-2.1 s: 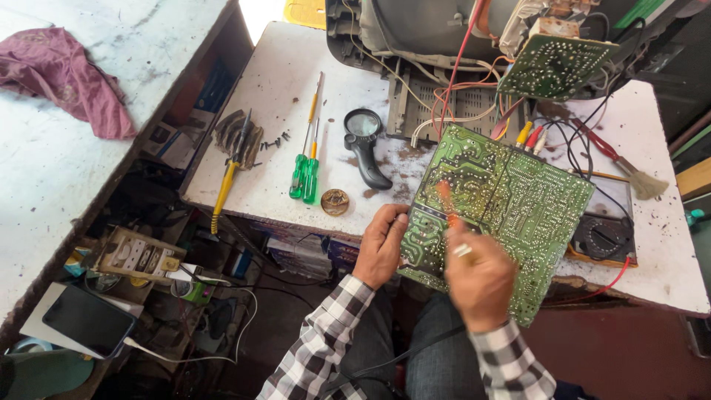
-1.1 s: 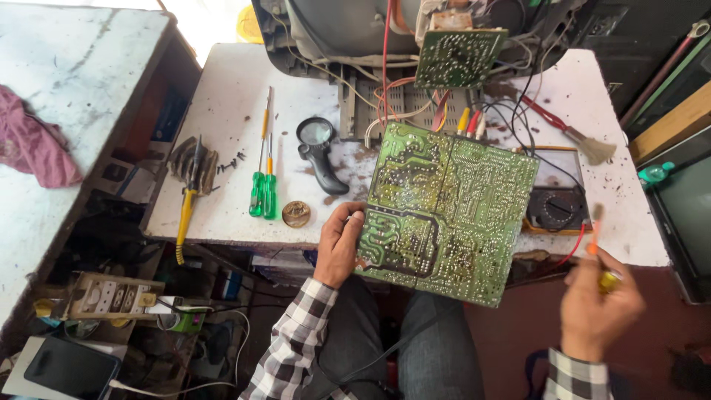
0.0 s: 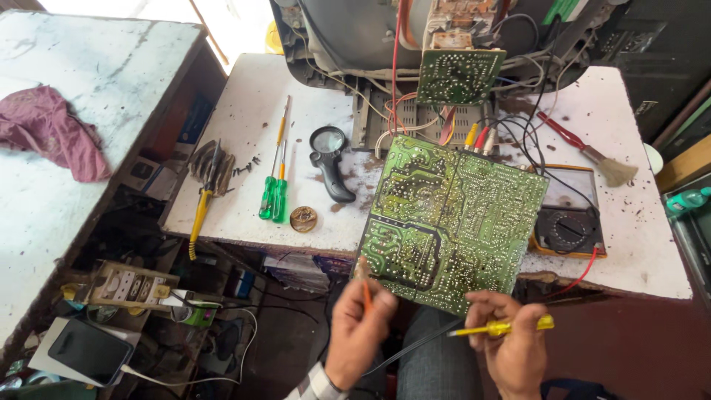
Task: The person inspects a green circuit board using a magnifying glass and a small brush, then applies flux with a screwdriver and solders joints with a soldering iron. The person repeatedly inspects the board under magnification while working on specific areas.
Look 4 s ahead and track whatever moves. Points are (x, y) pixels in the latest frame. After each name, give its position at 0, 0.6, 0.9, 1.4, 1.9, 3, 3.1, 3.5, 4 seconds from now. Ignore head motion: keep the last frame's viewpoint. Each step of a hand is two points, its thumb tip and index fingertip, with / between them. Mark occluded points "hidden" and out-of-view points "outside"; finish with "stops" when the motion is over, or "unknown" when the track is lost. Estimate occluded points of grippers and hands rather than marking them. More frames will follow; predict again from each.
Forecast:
orange toothbrush: (368, 300) (365, 321) (306, 295) (305, 266) (335, 228) (330, 210) stops
yellow-handled screwdriver: (502, 328) (446, 337) (527, 325) (556, 333) (550, 331) (604, 329) (605, 324) (588, 320) (577, 324)
black magnifying glass: (329, 162) (329, 162) (329, 162) (329, 162) (329, 162) (328, 216) (349, 227) (378, 222) (378, 228)
left hand: (389, 295)/(386, 297) (393, 323)/(389, 327) (319, 284)/(324, 307) (324, 267)/(327, 266) (341, 234)/(340, 225) (326, 225)/(335, 230) (349, 236)/(355, 235) (377, 237)/(379, 229) (376, 240)/(382, 227)
right hand: (536, 307)/(471, 300) (423, 330)/(408, 324) (513, 303)/(495, 300) (546, 310)/(532, 298) (546, 315)/(531, 308) (614, 321)/(599, 318) (618, 323)/(603, 318) (598, 321)/(585, 318) (584, 312)/(566, 309)

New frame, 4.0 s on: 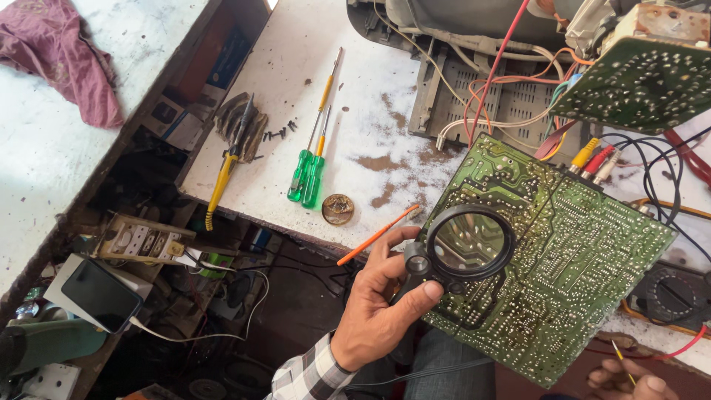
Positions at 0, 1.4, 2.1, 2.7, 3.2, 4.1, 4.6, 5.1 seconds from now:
yellow-handled screwdriver: (633, 380) (491, 271) (486, 271) (488, 271) (490, 274) stops
right hand: (647, 369)/(621, 358) (452, 250)/(470, 225) (451, 243)/(470, 219) (451, 239)/(470, 220) (452, 234)/(467, 222) (451, 239)/(465, 221) (452, 236)/(469, 219) (453, 233)/(464, 220)

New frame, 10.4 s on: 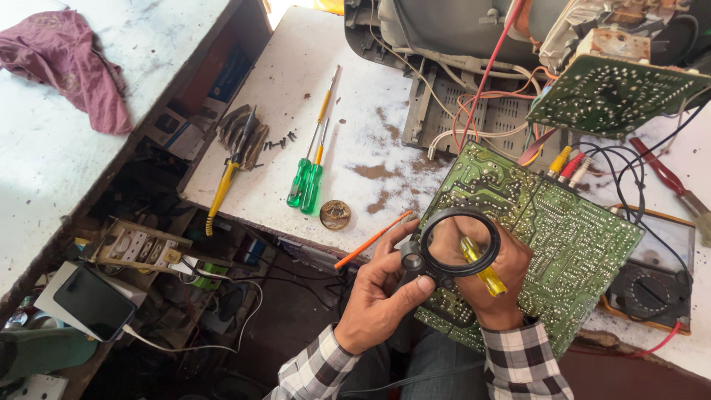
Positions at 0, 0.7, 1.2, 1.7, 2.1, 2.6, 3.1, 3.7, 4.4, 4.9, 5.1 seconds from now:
yellow-handled screwdriver: (478, 261) (478, 258) (480, 266) (464, 279) (428, 274) (430, 267) (428, 265) (431, 268) stops
black magnifying glass: (433, 269) (431, 269) (428, 269) (410, 264) stops
left hand: (426, 284)/(432, 260) (424, 284)/(431, 263) (421, 284)/(428, 263) (400, 277)/(416, 259) (395, 277)/(409, 262) stops
right hand: (442, 228)/(451, 219) (442, 230)/(455, 220) (448, 226)/(452, 219) (445, 246)/(452, 241) (416, 236)/(432, 224) (410, 235)/(443, 227) (410, 229)/(440, 224) (412, 232)/(443, 222) (413, 232)/(445, 223) (410, 237)/(443, 229) (411, 237)/(445, 232)

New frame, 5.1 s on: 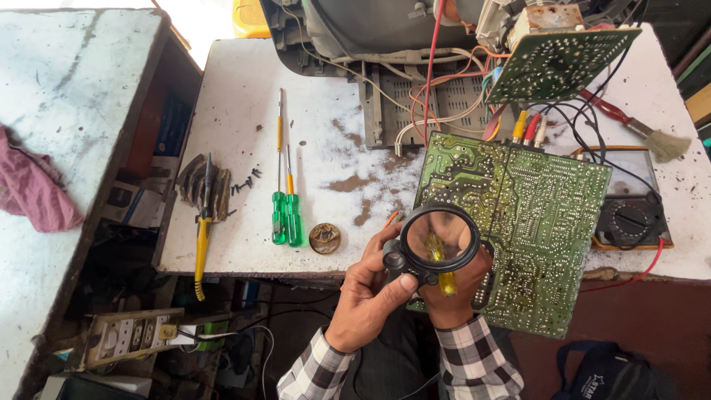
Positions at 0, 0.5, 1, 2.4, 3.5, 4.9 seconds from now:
yellow-handled screwdriver: (440, 259) (426, 260) (423, 262) (431, 260) (432, 262) (440, 267)
right hand: (410, 236)/(439, 221) (407, 231)/(428, 216) (404, 235)/(421, 219) (408, 233)/(427, 218) stops

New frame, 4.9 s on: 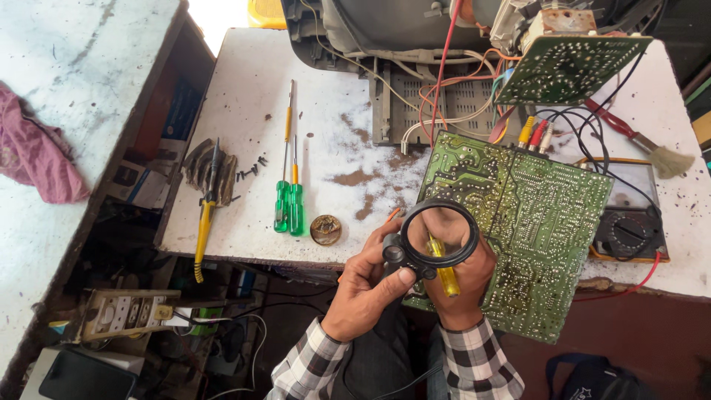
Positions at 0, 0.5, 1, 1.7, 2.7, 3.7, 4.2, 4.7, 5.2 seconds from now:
yellow-handled screwdriver: (442, 261) (445, 259) (443, 256) (437, 259) (478, 249) (474, 182) (481, 175) (481, 172) (490, 181)
right hand: (418, 231)/(433, 215) (421, 232)/(437, 214) (419, 228)/(434, 215) (412, 228)/(431, 217) (438, 211)/(444, 206) (439, 199)/(439, 187) (439, 189)/(444, 183) (440, 189)/(446, 183) (453, 185)/(458, 180)

